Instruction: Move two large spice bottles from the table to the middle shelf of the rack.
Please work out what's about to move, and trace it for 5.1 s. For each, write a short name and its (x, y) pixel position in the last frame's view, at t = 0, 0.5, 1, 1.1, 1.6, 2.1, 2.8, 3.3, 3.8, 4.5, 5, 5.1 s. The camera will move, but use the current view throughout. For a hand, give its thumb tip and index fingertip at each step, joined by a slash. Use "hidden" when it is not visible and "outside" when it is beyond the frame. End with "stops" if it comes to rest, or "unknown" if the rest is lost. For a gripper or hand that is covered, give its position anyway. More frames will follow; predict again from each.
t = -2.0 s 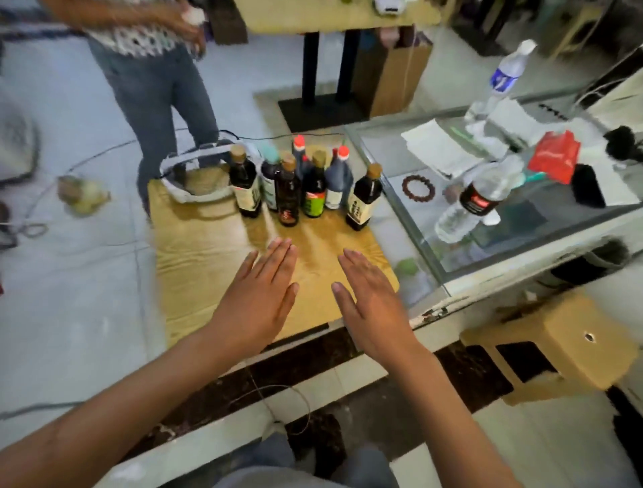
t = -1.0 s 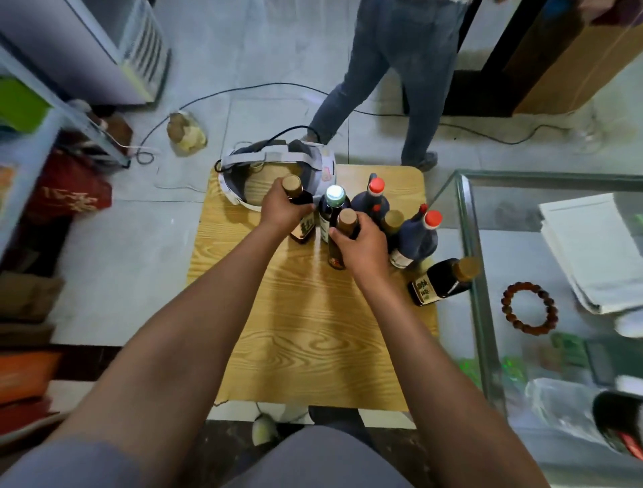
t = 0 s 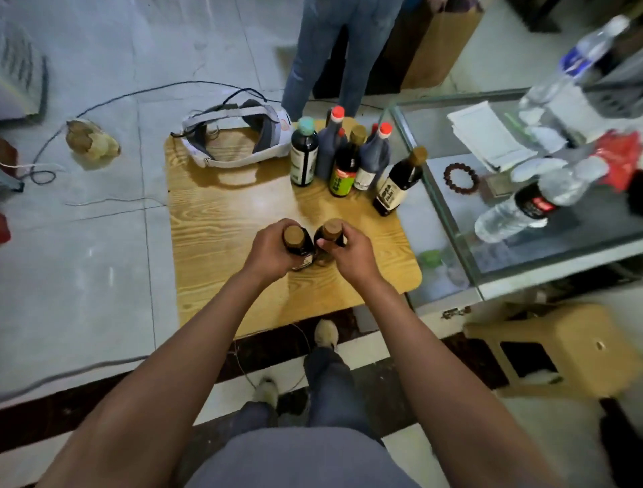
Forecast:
dark soy sauce bottle with cream label: (298, 248) (479, 401) outside outside hidden hidden hidden hidden hidden hidden hidden hidden
amber oil bottle with dark label: (328, 244) (528, 424) outside hidden hidden hidden hidden hidden hidden hidden hidden hidden
left hand: (306, 260)/(301, 233) (497, 426)/(520, 381) unknown
right hand: (321, 242)/(324, 230) (551, 414)/(559, 406) unknown

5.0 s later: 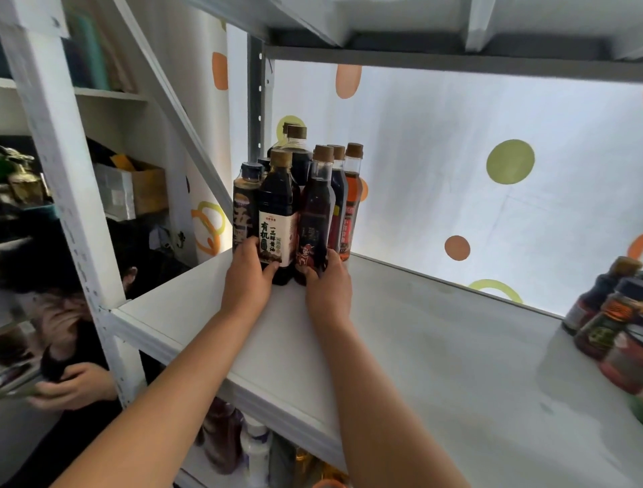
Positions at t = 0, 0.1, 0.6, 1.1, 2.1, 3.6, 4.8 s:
right hand: (307, 267)/(320, 250) (310, 268)/(325, 254) (300, 266)/(324, 251) (294, 262)/(325, 249) (308, 267)/(323, 256) unknown

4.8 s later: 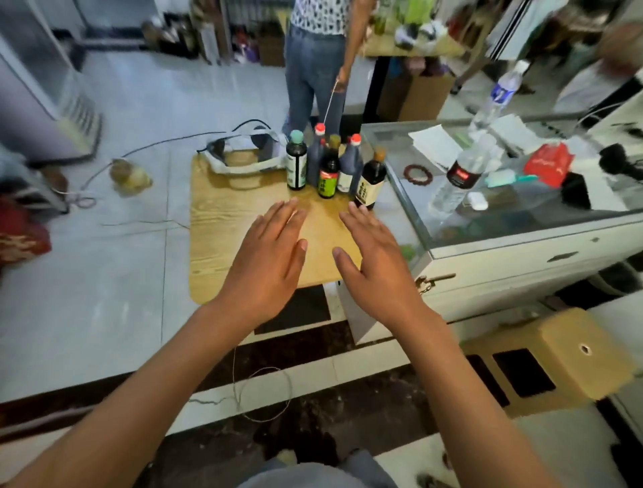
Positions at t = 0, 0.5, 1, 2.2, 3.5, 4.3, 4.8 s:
dark sauce bottle with teal cap: (296, 162) (296, 162) (299, 157) (316, 208) outside hidden hidden
dark vinegar bottle with green label: (330, 169) (330, 169) (329, 165) (348, 218) outside hidden hidden
left hand: (304, 238)/(303, 206) (311, 152)/(307, 148) (302, 143)/(294, 127) (330, 183)/(314, 181) unknown
right hand: (336, 247)/(342, 209) (333, 162)/(337, 146) (326, 137)/(332, 134) (350, 195)/(365, 190) unknown

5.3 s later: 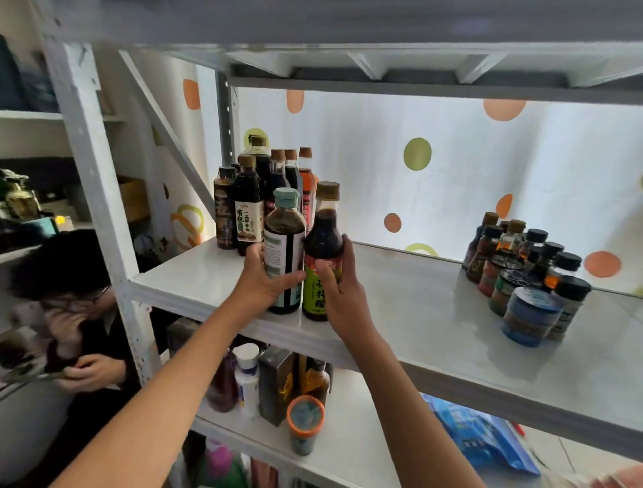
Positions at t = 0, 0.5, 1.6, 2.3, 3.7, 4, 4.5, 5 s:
dark sauce bottle with teal cap: (284, 254) (281, 250) (207, 218) (211, 212) (210, 226) stops
dark vinegar bottle with green label: (323, 256) (318, 253) (237, 220) (235, 218) (234, 228) stops
left hand: (308, 273)/(273, 245) (291, 285)/(266, 262) (218, 244)/(198, 231) (217, 234)/(205, 216) outside outside unknown
right hand: (320, 260)/(337, 232) (314, 291)/(337, 250) (236, 248)/(255, 217) (233, 246)/(254, 214) outside outside unknown

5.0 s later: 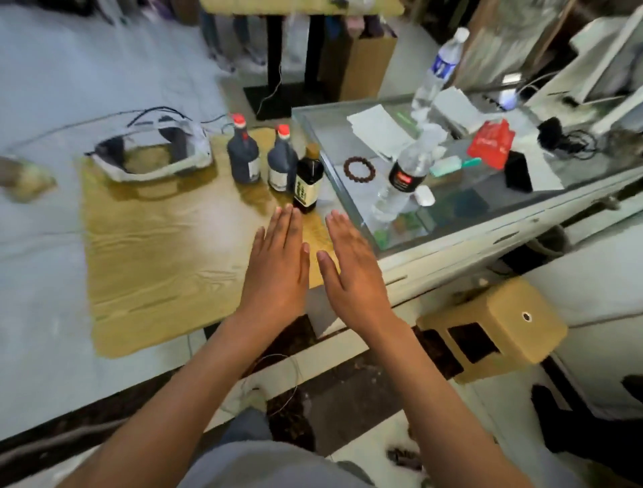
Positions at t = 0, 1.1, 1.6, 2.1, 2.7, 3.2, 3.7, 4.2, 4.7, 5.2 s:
vinegar jug with red cap: (243, 154) (244, 147) (251, 162) (265, 227) (342, 334) outside hidden hidden hidden hidden
dark soy sauce bottle with cream label: (307, 180) (308, 177) (306, 176) (299, 214) (378, 361) outside hidden hidden hidden hidden
left hand: (304, 242)/(293, 207) (261, 134)/(241, 135) (262, 150)/(249, 142) (263, 199)/(256, 198) (369, 320)/(368, 309) outside unknown
right hand: (322, 252)/(330, 216) (298, 169)/(315, 156) (296, 169)/(312, 158) (290, 209)/(299, 188) (371, 360)/(388, 330) outside unknown

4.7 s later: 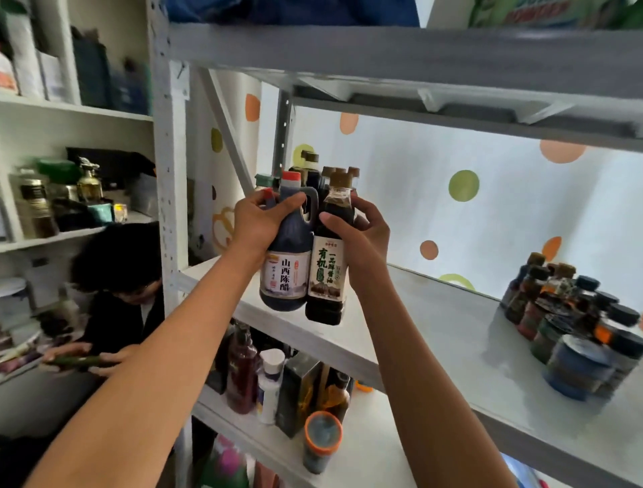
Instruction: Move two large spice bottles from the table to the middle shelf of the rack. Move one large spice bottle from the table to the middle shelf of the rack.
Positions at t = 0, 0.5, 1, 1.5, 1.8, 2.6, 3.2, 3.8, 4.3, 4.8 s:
vinegar jug with red cap: (286, 248) (289, 253) (291, 251) (258, 242) (247, 235) (249, 234) (252, 236) (252, 236) hidden hidden
dark soy sauce bottle with cream label: (331, 252) (329, 253) (334, 252) (318, 233) (315, 228) (315, 227) (313, 235) (313, 235) hidden hidden
left hand: (305, 196)/(290, 200) (303, 209)/(293, 211) (310, 272)/(270, 242) (269, 262)/(234, 240) (257, 253)/(230, 232) (254, 251)/(233, 225) (272, 323)/(268, 296) outside unknown
right hand: (321, 220)/(342, 200) (326, 222)/(340, 207) (321, 286)/(335, 248) (309, 261)/(324, 234) (309, 255)/(321, 229) (308, 254)/(327, 231) (287, 317)/(295, 286) outside unknown

